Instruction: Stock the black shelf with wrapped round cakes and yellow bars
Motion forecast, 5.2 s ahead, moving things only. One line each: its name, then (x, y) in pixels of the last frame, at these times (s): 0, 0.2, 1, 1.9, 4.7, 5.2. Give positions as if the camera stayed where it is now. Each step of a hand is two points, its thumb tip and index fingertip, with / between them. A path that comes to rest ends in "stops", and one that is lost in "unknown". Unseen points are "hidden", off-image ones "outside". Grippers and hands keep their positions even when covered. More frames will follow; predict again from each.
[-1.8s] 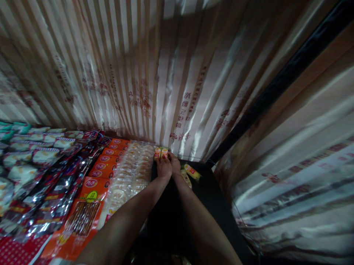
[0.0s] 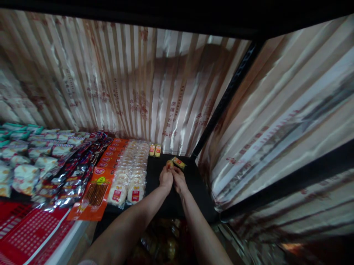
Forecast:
yellow wrapped bar: (170, 165) (167, 164) (166, 152) (165, 151) stops
right hand: (171, 167)/(170, 167) (169, 166)/(169, 167) (168, 155)/(167, 155) (167, 154)/(167, 154) (174, 184)/(172, 177) (150, 234)/(143, 228)

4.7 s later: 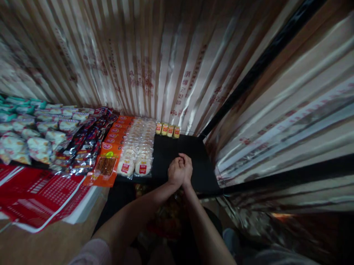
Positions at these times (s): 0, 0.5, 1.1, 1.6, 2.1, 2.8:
right hand: (181, 162)/(179, 156) (156, 200)/(150, 196) unknown

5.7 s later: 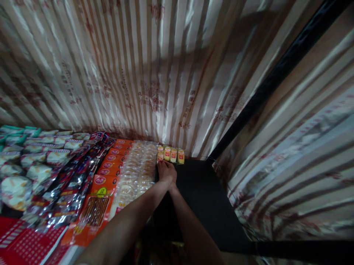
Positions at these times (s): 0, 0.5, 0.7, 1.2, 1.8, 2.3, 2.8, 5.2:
yellow wrapped bar: hidden hidden hidden hidden hidden (162, 263) outside (170, 158)

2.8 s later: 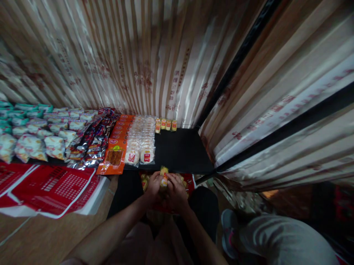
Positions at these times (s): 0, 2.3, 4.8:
yellow wrapped bar: (164, 177) (166, 127) (163, 128)
left hand: (164, 175)/(165, 175) (167, 128)/(166, 126) unknown
right hand: (169, 181)/(165, 175) (167, 130)/(170, 128) (164, 188)/(160, 183)

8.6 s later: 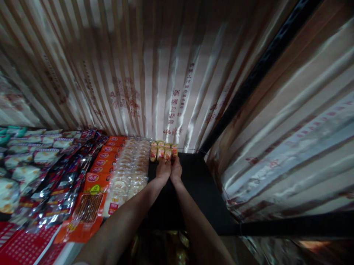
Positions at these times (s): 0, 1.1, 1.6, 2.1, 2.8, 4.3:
yellow wrapped bar: hidden hidden hidden hidden (167, 234) (181, 177)
right hand: (169, 160)/(172, 155) (173, 202)/(168, 193) (159, 263)/(153, 256) outside/(145, 260) (168, 260)/(168, 237) (182, 184)/(186, 180)

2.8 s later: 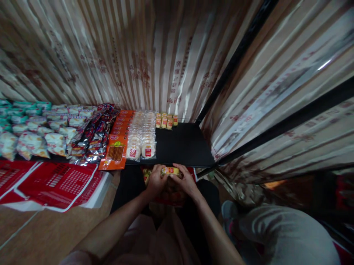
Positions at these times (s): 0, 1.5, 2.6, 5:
yellow wrapped bar: (171, 171) (182, 139) (176, 124) (177, 126)
left hand: (165, 174)/(166, 168) (174, 135)/(177, 129) (171, 132)/(172, 125) unknown
right hand: (172, 174)/(172, 165) (182, 140)/(185, 138) (178, 126)/(177, 125) unknown

